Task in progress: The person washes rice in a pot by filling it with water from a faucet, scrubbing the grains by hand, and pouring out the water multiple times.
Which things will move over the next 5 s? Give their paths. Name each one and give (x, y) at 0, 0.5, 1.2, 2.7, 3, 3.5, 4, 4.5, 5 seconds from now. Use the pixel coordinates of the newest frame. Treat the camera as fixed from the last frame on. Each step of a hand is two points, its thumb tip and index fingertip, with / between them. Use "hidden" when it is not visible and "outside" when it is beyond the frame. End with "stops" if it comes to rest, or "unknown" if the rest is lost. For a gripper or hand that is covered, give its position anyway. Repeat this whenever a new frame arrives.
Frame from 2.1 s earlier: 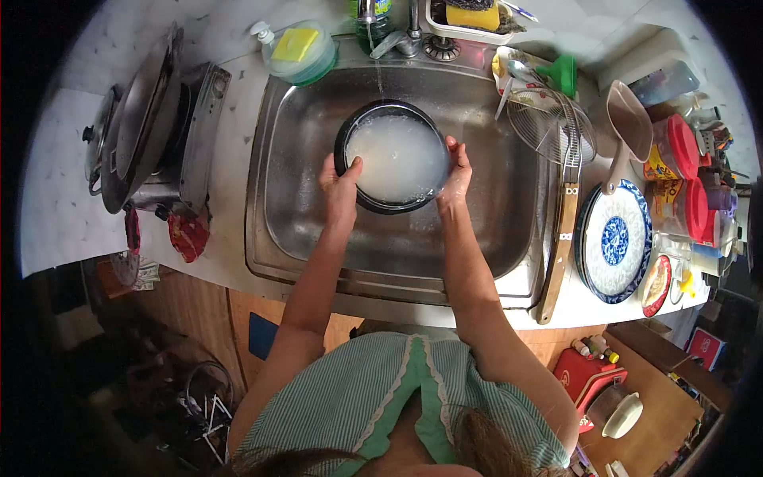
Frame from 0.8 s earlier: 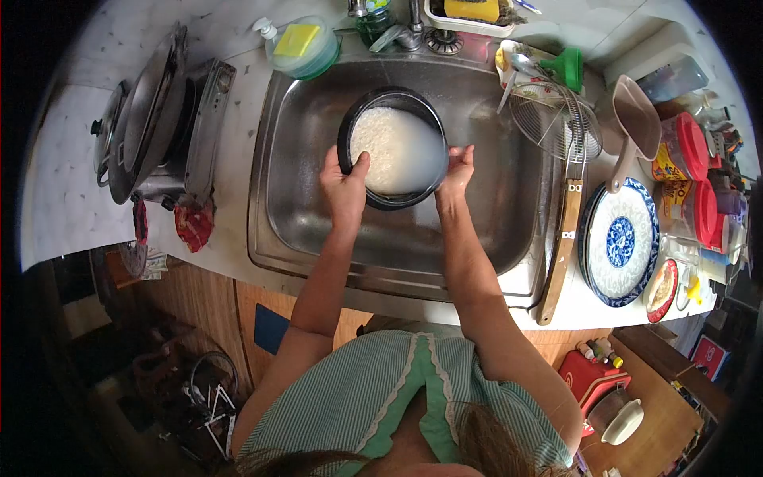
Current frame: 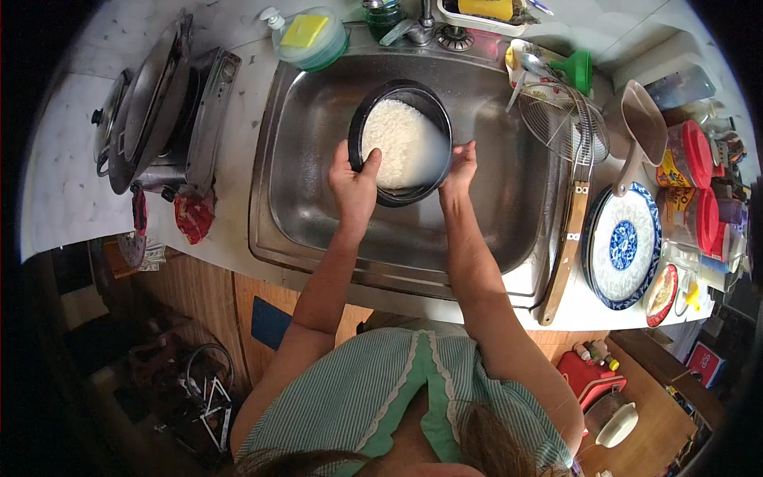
black rice pot: (401, 143) (403, 143) (404, 144) (376, 141) (380, 136) (382, 133) (385, 133) (386, 132) (380, 133)
left hand: (380, 151)/(369, 142) (381, 151)/(371, 144) (383, 153)/(372, 147) (351, 165)/(342, 153) (352, 151)/(348, 147) (350, 146)/(354, 144) (355, 147)/(356, 152) (352, 145)/(354, 149) (367, 148)/(355, 127)
right hand: (475, 141)/(458, 151) (475, 143)/(458, 154) (473, 144)/(456, 156) (384, 45)/(394, 29) (378, 133)/(382, 100) (366, 157)/(362, 137) (374, 153)/(380, 122) (363, 157)/(365, 158) (401, 154)/(396, 149)

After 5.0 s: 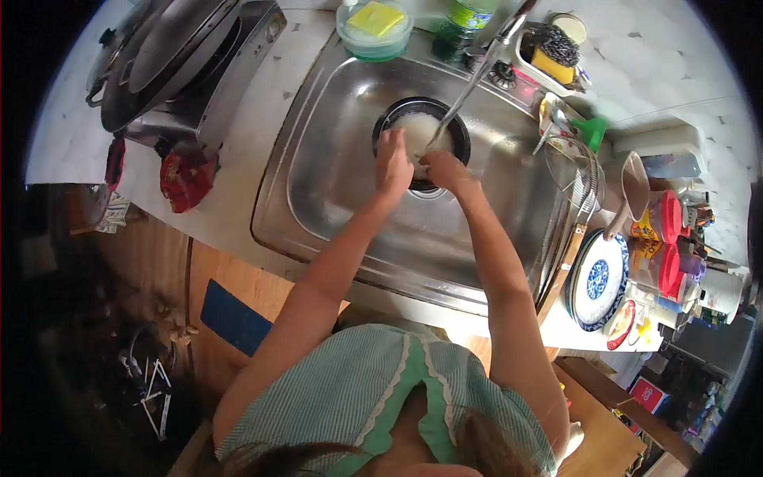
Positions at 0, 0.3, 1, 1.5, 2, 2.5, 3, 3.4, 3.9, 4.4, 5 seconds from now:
black rice pot: (421, 143) (421, 144) (424, 143) (422, 143) (422, 144) (427, 144) (425, 158) (443, 175) (453, 180) stops
left hand: (403, 153)/(400, 130) (421, 145)/(413, 124) (396, 161)/(400, 154) (418, 169)/(412, 172) (410, 158)/(418, 155) (389, 144)/(393, 122) (393, 152)/(388, 139) (412, 161)/(405, 164) (427, 173)/(422, 176) (434, 183)/(427, 183) (442, 188)/(435, 188)
right hand: (430, 167)/(424, 161) (466, 123)/(462, 108) (466, 87)/(485, 53) (466, 87)/(477, 51) (466, 95)/(466, 61) (462, 152)/(468, 141) (466, 165)/(471, 151) (504, 181)/(490, 169) (514, 184)/(505, 177) (517, 189)/(508, 187) (502, 176)/(495, 177)

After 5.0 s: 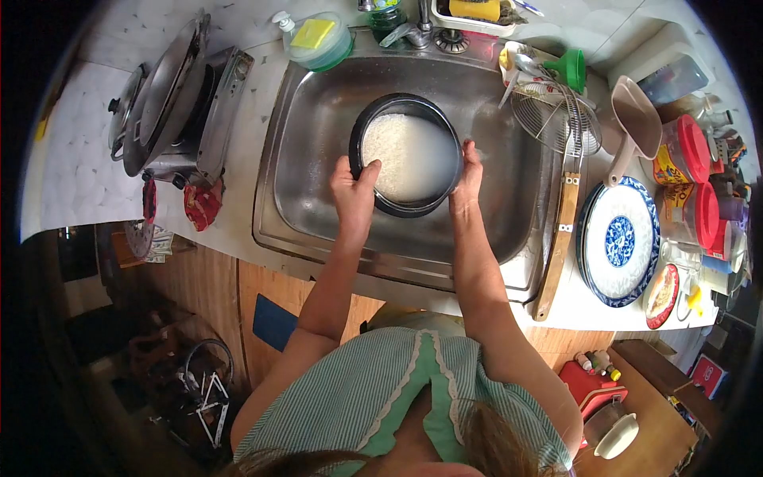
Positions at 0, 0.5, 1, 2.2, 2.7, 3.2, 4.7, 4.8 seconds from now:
black rice pot: (405, 155) (406, 155) (407, 153) (411, 155) (409, 159) (411, 160) (374, 137) (380, 134)
left hand: (377, 163)/(370, 165) (378, 164)/(371, 166) (383, 163)/(376, 164) (384, 164)/(376, 168) (377, 168)/(368, 174) (376, 173)/(366, 177) (350, 157)/(344, 151) (356, 158)/(350, 151)
right hand: (473, 140)/(465, 143) (486, 144)/(472, 152) (481, 145)/(468, 157) (474, 144)/(466, 157) (462, 147)/(456, 158) (454, 149)/(451, 161) (380, 41)/(380, 38) (368, 62)/(368, 54)

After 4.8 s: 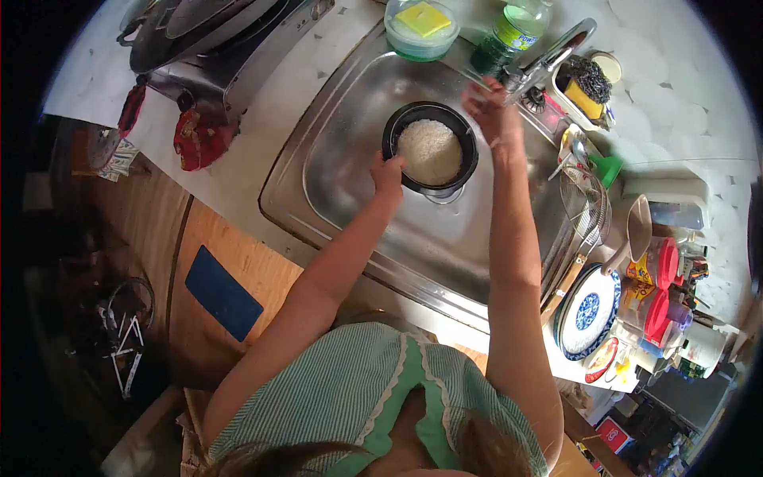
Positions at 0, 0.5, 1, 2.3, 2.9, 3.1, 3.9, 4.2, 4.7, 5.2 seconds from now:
left hand: (402, 162)/(399, 152) (390, 142)/(395, 150) (392, 141)/(398, 144) (457, 196)/(449, 157) (461, 144)/(470, 144) (468, 146)/(471, 146) (419, 168)/(416, 167) (399, 154)/(405, 149) (398, 151)/(408, 135) (406, 157)/(405, 144)
right hand: (483, 90)/(482, 81) (441, 172)/(432, 171) (419, 149)/(408, 131) (481, 100)/(516, 70) (459, 151)/(454, 147) (481, 133)/(479, 127) (435, 163)/(433, 141) (403, 154)/(403, 128) (416, 149)/(411, 130) (431, 168)/(434, 151)

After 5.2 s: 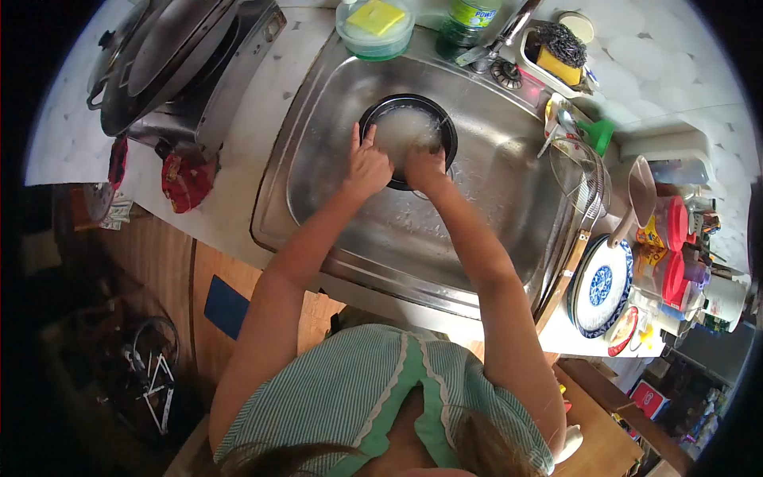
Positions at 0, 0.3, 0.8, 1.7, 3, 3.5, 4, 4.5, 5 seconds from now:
black rice pot: (408, 142) (407, 142) (409, 146) (398, 171) (411, 153) (412, 153) (413, 155) (397, 153) (404, 148)
left hand: (386, 161)/(383, 148) (383, 158)/(383, 137) (375, 157)/(374, 145) (362, 189)/(359, 173) (377, 164)/(373, 155) (377, 159)/(374, 150) (384, 167)/(382, 155) (363, 165)/(361, 156) (374, 161)/(370, 151)
right hand: (415, 166)/(415, 148) (417, 156)/(413, 150) (470, 140)/(459, 132) (469, 148)/(457, 149) (384, 157)/(400, 124) (396, 182)/(391, 173) (475, 162)/(462, 159) (451, 148)/(442, 147) (405, 162)/(414, 134)

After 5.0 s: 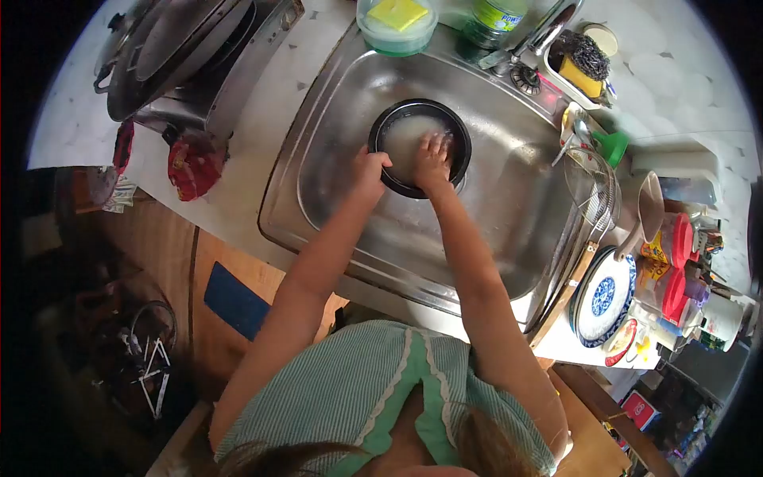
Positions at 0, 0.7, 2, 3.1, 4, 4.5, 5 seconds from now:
left hand: (389, 159)/(384, 148) (385, 141)/(381, 139) (390, 151)/(374, 139) (455, 73)/(490, 54) (384, 141)/(371, 122) (391, 167)/(387, 150) (389, 165)/(387, 153)
right hand: (419, 161)/(429, 133) (402, 177)/(389, 166) (462, 104)/(455, 104) (481, 167)/(480, 158) (392, 157)/(400, 122) (398, 162)/(395, 133) (415, 179)/(406, 176)

